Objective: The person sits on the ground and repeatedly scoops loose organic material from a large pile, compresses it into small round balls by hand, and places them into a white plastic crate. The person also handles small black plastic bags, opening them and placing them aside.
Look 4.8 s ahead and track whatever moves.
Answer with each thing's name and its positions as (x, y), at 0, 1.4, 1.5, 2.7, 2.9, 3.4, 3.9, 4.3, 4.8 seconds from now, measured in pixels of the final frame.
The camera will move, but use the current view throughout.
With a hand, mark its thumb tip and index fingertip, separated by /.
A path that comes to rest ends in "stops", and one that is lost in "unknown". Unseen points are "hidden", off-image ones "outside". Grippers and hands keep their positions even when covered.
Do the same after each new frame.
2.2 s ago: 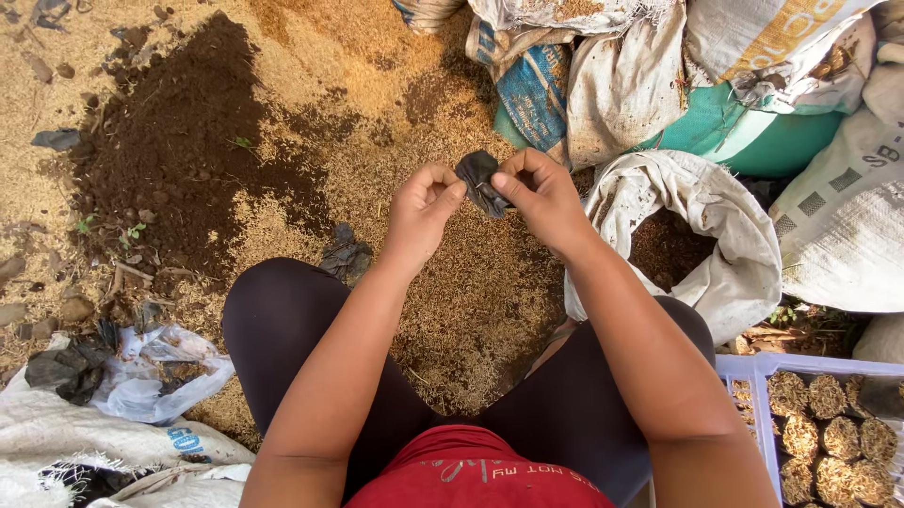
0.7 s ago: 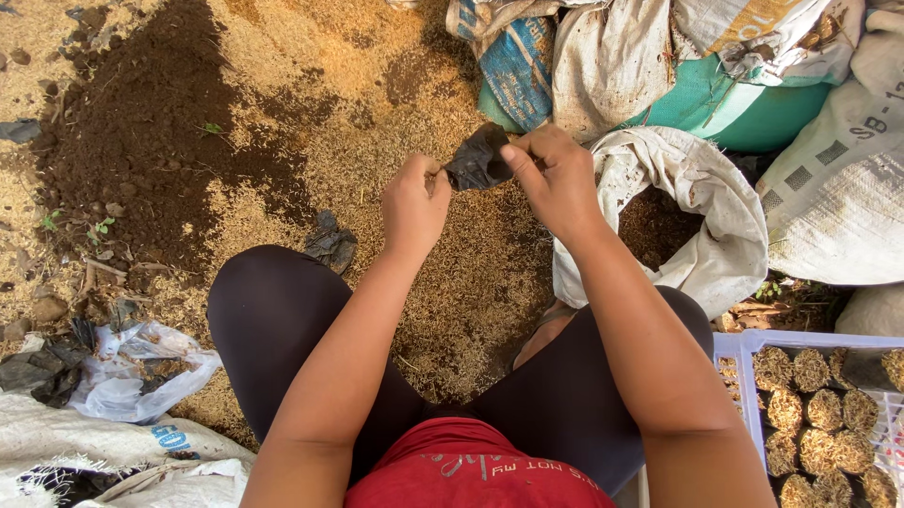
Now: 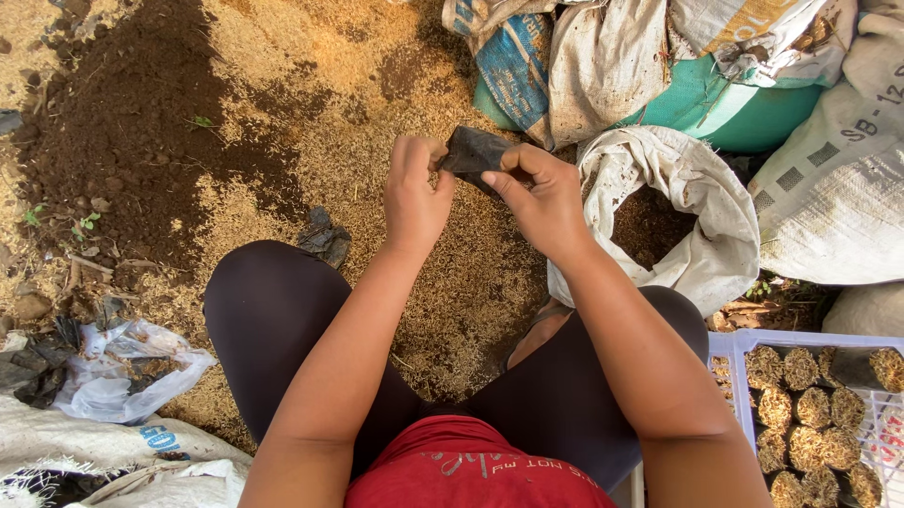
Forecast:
small black plastic seedling bag: (475, 154) (473, 194) (469, 187) (424, 236) (404, 240) (405, 240) (410, 252) (399, 246) (415, 249)
left hand: (445, 170)/(439, 153) (446, 167)/(446, 159) (441, 166)/(445, 158) (389, 218)/(386, 212) (390, 241)/(388, 236) (402, 245)/(399, 241) (403, 262)/(399, 253) stops
right hand: (486, 179)/(502, 179) (476, 246)/(487, 239) (455, 248)/(484, 222) (423, 252)/(422, 254) (407, 267)/(401, 262) (466, 255)/(494, 242) (428, 230)/(426, 232) (422, 239)/(421, 241) (437, 226)/(439, 227)

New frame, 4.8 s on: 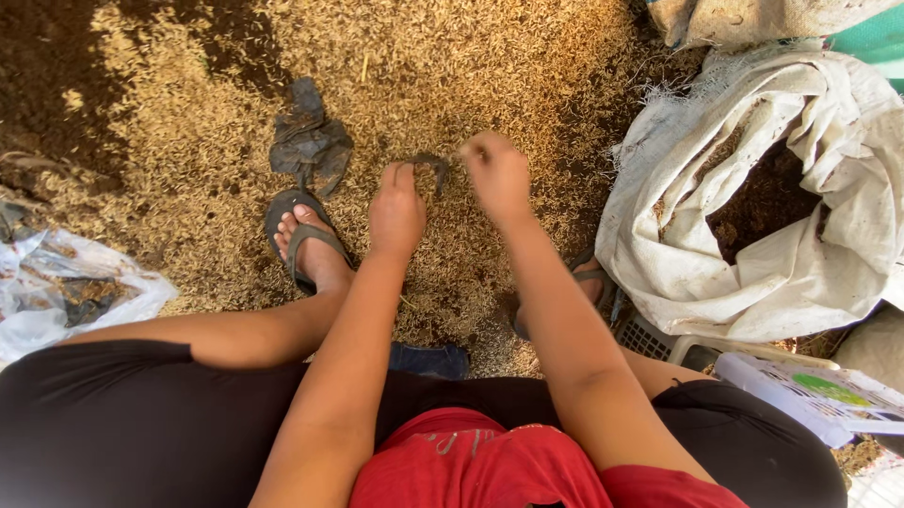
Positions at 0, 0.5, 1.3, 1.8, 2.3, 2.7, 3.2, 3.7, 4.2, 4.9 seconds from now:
left hand: (409, 194)/(406, 168) (414, 182)/(415, 169) (409, 189)/(407, 162) (407, 175)/(399, 163) (408, 168)/(402, 157) (400, 166)/(403, 161) (413, 163)/(413, 160) (411, 166)/(410, 167) (402, 179)/(401, 163) (416, 177)/(417, 164)
right hand: (466, 148)/(467, 148) (498, 157)/(520, 139) (442, 195)/(420, 184) (438, 177)/(444, 158) (421, 177)/(419, 168) (452, 183)/(460, 143) (450, 172)/(444, 164) (418, 194)/(417, 188) (433, 189)/(447, 159) (424, 197)/(448, 174)

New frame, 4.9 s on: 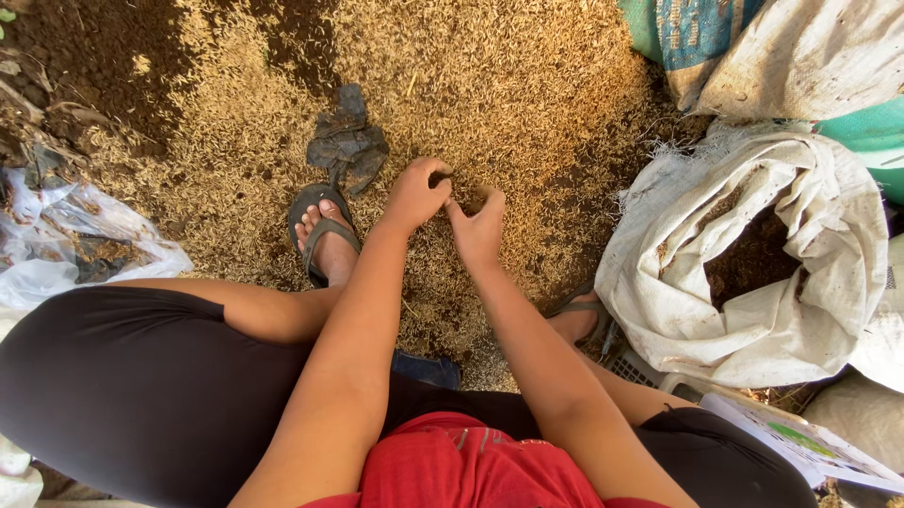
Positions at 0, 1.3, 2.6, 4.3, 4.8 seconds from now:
small black plastic seedling bag: (459, 189) (451, 183) (442, 180) hidden outside
left hand: (445, 181)/(448, 169) (440, 179)/(441, 162) (428, 184)/(420, 163) (444, 192)/(445, 189) (428, 226)/(424, 210)
right hand: (449, 201)/(476, 184) (461, 194)/(467, 175) (457, 188)/(455, 173) unknown

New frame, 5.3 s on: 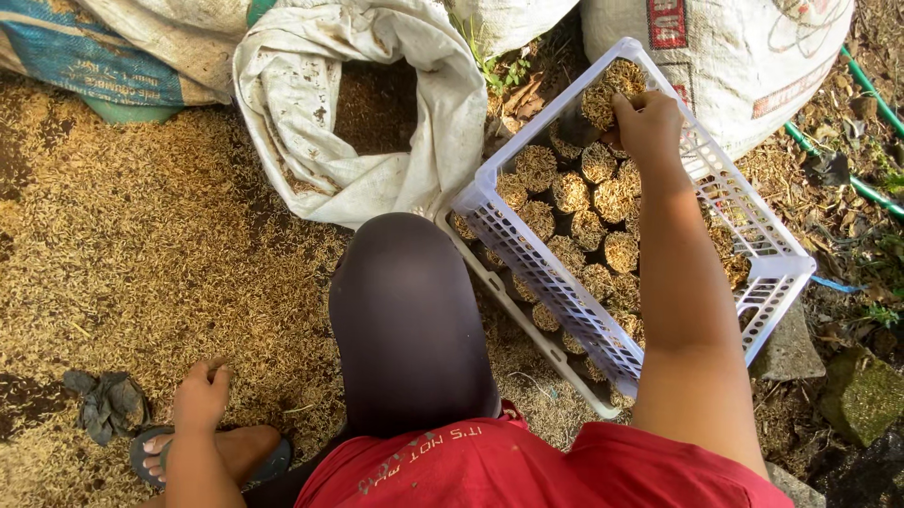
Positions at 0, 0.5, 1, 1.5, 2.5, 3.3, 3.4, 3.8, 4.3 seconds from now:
small black plastic seedling bag: (605, 109) (588, 161) stops
small black plastic seedling bag: (113, 405) (113, 405) (113, 405) (113, 405) (117, 350) (47, 314) (41, 316) outside (15, 300)
left hand: (224, 366)/(219, 360) (215, 316)/(203, 312) (181, 312)/(162, 294) (122, 317)/(106, 300) (114, 359)/(102, 357) (42, 326)/(40, 317) (36, 323)/(33, 313) (19, 312)/(12, 296) (21, 322)/(1, 300)
right hand: (616, 96)/(619, 112) (681, 74)/(674, 88) (596, 172)/(602, 133) (491, 289)/(487, 255) (223, 414)/(214, 402) (68, 348)/(40, 305) (62, 324)/(51, 286) (42, 324)/(83, 294) (53, 284)/(71, 283)

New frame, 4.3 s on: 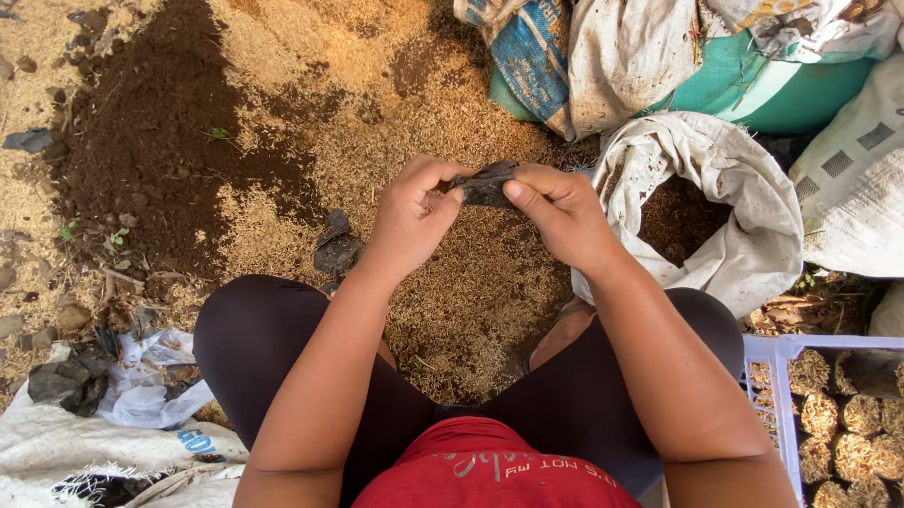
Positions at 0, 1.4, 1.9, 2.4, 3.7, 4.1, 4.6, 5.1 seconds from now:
small black plastic seedling bag: (486, 185) (503, 186) (495, 205) (482, 201) (454, 208) (414, 243) (414, 256) (419, 250)
left hand: (461, 195)/(468, 179) (464, 184)/(460, 186) (455, 169)/(459, 182) (452, 184)/(460, 182) (422, 201)/(424, 183) (407, 244)/(406, 240) (414, 263)/(407, 256) (409, 260)/(405, 251)
right hand: (507, 191)/(500, 195) (496, 208)/(486, 197) (487, 249)/(500, 246) (465, 255)/(493, 238) (458, 237)/(461, 222) (420, 265)/(419, 262) (513, 131)/(513, 131) (477, 212)/(490, 206)

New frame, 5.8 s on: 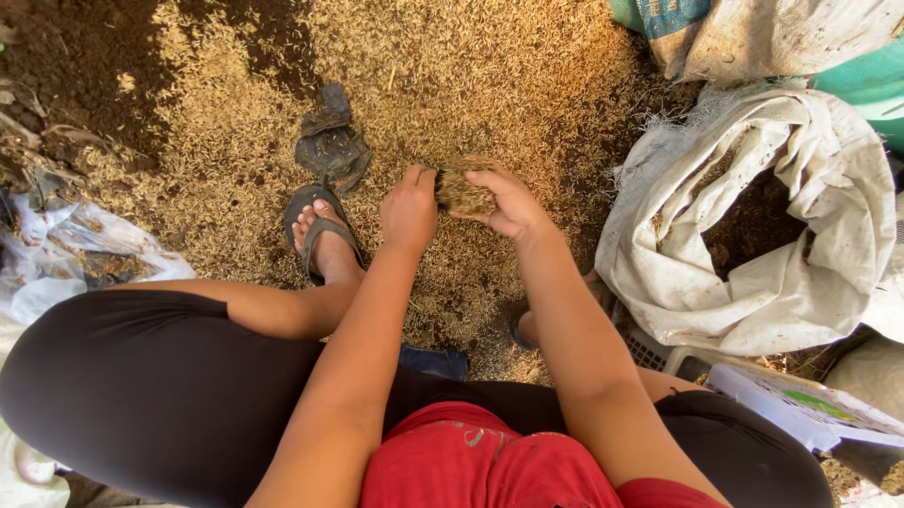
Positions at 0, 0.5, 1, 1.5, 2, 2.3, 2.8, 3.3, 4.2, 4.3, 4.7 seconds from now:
small black plastic seedling bag: (444, 189) (442, 192) (435, 183) (438, 186) (441, 185) (438, 190) (419, 175) (447, 180) (451, 190) (450, 183) (446, 181)
left hand: (425, 194)/(431, 173) (431, 200)/(429, 179) (445, 205)/(440, 205) (427, 199)/(426, 188) (428, 206)/(429, 176) (428, 191)/(420, 173) (397, 167)/(395, 157) (433, 178)/(432, 169) (438, 183)/(429, 172) (438, 183)/(431, 171) (443, 174)/(441, 176)
right hand: (469, 173)/(462, 161) (493, 186)/(493, 164) (497, 184)/(530, 166) (496, 175)/(489, 167) (455, 207)/(437, 196) (468, 194)/(458, 190) (481, 190)/(460, 168) (482, 167)/(472, 157) (455, 202)/(474, 183) (459, 198)/(471, 179) (447, 193)/(446, 186)

